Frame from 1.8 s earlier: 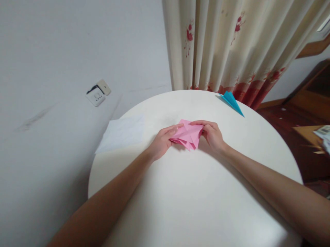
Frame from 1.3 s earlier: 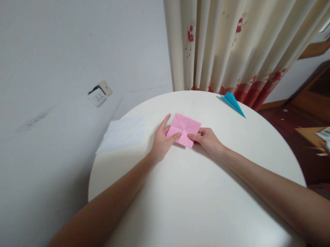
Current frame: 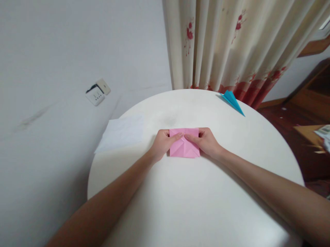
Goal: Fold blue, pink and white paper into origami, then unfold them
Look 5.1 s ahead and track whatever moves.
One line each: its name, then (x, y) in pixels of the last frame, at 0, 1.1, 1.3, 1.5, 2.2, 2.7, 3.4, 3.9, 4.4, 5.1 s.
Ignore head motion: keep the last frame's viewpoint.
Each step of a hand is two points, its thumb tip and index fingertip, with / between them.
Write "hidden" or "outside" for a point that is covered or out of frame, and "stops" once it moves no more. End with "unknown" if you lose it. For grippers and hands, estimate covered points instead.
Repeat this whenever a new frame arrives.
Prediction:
pink origami paper: (184, 143) (187, 144) (186, 142) (183, 137) (185, 128) (183, 129) (187, 126) (185, 126) (187, 126) (181, 133)
left hand: (185, 134)/(184, 136) (185, 134)/(184, 139) (182, 132)/(182, 138) (179, 129)/(179, 134) (181, 131)/(173, 119) (178, 130)/(170, 120) (179, 129)/(179, 126) (182, 134)/(178, 124) (174, 125)/(172, 117) (174, 126)/(170, 120)
right hand: (186, 135)/(187, 140) (188, 132)/(190, 135) (194, 125)/(196, 132) (197, 121)/(192, 127) (189, 130)/(192, 137) (187, 135)/(189, 139) (189, 132)/(190, 137) (186, 136)/(188, 137) (186, 136)/(188, 137) (185, 140)/(189, 144)

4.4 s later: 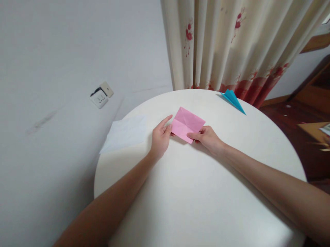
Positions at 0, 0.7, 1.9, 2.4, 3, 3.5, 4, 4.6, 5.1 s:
pink origami paper: (187, 125) (182, 132) (184, 125) stops
left hand: (174, 125)/(173, 117) (175, 125)/(171, 120) (180, 129)/(181, 133) (175, 127)/(171, 123) (170, 128)/(173, 126) (180, 130)/(173, 125) (186, 134)/(184, 132) stops
right hand: (187, 134)/(189, 136) (186, 139)/(190, 142) (192, 128)/(191, 127) (194, 127)/(195, 120) (197, 129)/(190, 126) (192, 129)/(193, 117) (190, 130)/(194, 116) (188, 133)/(192, 138) (188, 133)/(192, 139)

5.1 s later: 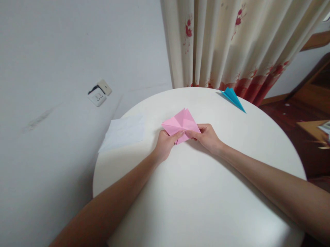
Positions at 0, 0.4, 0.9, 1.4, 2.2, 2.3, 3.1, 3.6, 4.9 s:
pink origami paper: (182, 126) (181, 128) (184, 125) (183, 126) (185, 126) (185, 127) (187, 141) (188, 138) (188, 138)
left hand: (185, 132)/(183, 129) (174, 123)/(176, 126) (181, 128)/(168, 114) (179, 127)/(172, 114) (180, 129)/(179, 122) (180, 128)/(179, 123) (188, 137)/(187, 140) stops
right hand: (187, 132)/(192, 138) (187, 132)/(191, 137) (190, 129)/(193, 135) (190, 130)/(191, 128) (189, 128)/(189, 121) (190, 128)/(190, 122) (187, 133)/(189, 123) (190, 126)/(190, 134) (187, 127)/(187, 132)

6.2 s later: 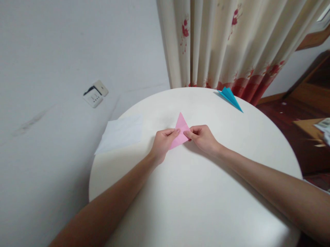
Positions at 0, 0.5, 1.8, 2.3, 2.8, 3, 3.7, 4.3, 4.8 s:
pink origami paper: (180, 132) (187, 125) (180, 142) (178, 141) (178, 143) (179, 143) (178, 145) (182, 132) (194, 119)
left hand: (181, 130)/(183, 136) (185, 133)/(185, 142) (175, 126)/(182, 126) (175, 125)/(181, 123) (177, 126)/(182, 126) (179, 128)/(182, 127) (166, 119)/(171, 122) (181, 130)/(182, 140) (185, 137)/(185, 141)
right hand: (184, 131)/(190, 140) (190, 124)/(194, 134) (183, 136)/(187, 144) (182, 137)/(184, 145) (181, 137)/(184, 146) (181, 136)/(185, 145) (181, 138)/(185, 147) (185, 129)/(191, 139) (197, 117)/(200, 128)

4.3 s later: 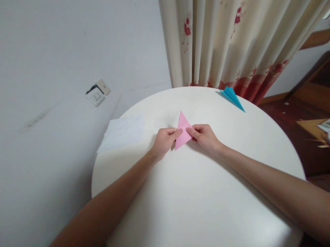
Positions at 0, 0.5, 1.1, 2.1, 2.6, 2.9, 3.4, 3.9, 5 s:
pink origami paper: (184, 131) (195, 118) (183, 130) (177, 126) (183, 125) (188, 125) (190, 128) (187, 130) (185, 132)
left hand: (183, 129)/(183, 139) (187, 136)/(186, 140) (182, 128)/(184, 136) (174, 124)/(175, 133) (181, 129)/(181, 139) (185, 134)/(186, 142) (185, 134)/(191, 134) (184, 139)/(191, 135) (183, 134)/(186, 130)
right hand: (186, 128)/(192, 138) (199, 116)/(201, 127) (185, 128)/(196, 138) (193, 124)/(193, 132) (184, 133)/(185, 137) (184, 131)/(190, 136) (185, 133)/(193, 137) (183, 137)/(192, 138) (189, 133)/(194, 138)

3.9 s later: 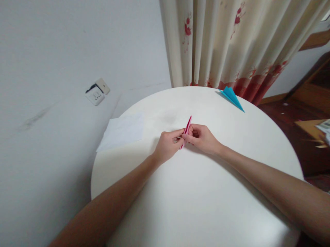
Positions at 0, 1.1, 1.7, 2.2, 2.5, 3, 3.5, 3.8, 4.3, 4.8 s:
pink origami paper: (187, 130) (185, 132) (185, 139) (184, 138) (186, 133) (183, 133) (187, 129) (187, 130) (183, 129) (183, 129)
left hand: (184, 138)/(191, 135) (183, 134)/(186, 130) (183, 138)/(184, 143) (179, 135)/(184, 136) (181, 129)/(184, 125) (177, 128)/(174, 120) (177, 129)/(183, 125) (185, 132)/(183, 124) (185, 133)/(175, 114) (187, 134)/(181, 124)
right hand: (183, 137)/(192, 138) (189, 133)/(194, 138) (187, 138)/(189, 145) (191, 136)/(194, 141) (193, 130)/(195, 137) (191, 131)/(193, 138) (193, 133)/(192, 139) (191, 133)/(190, 139) (187, 128)/(189, 137) (187, 128)/(189, 132)

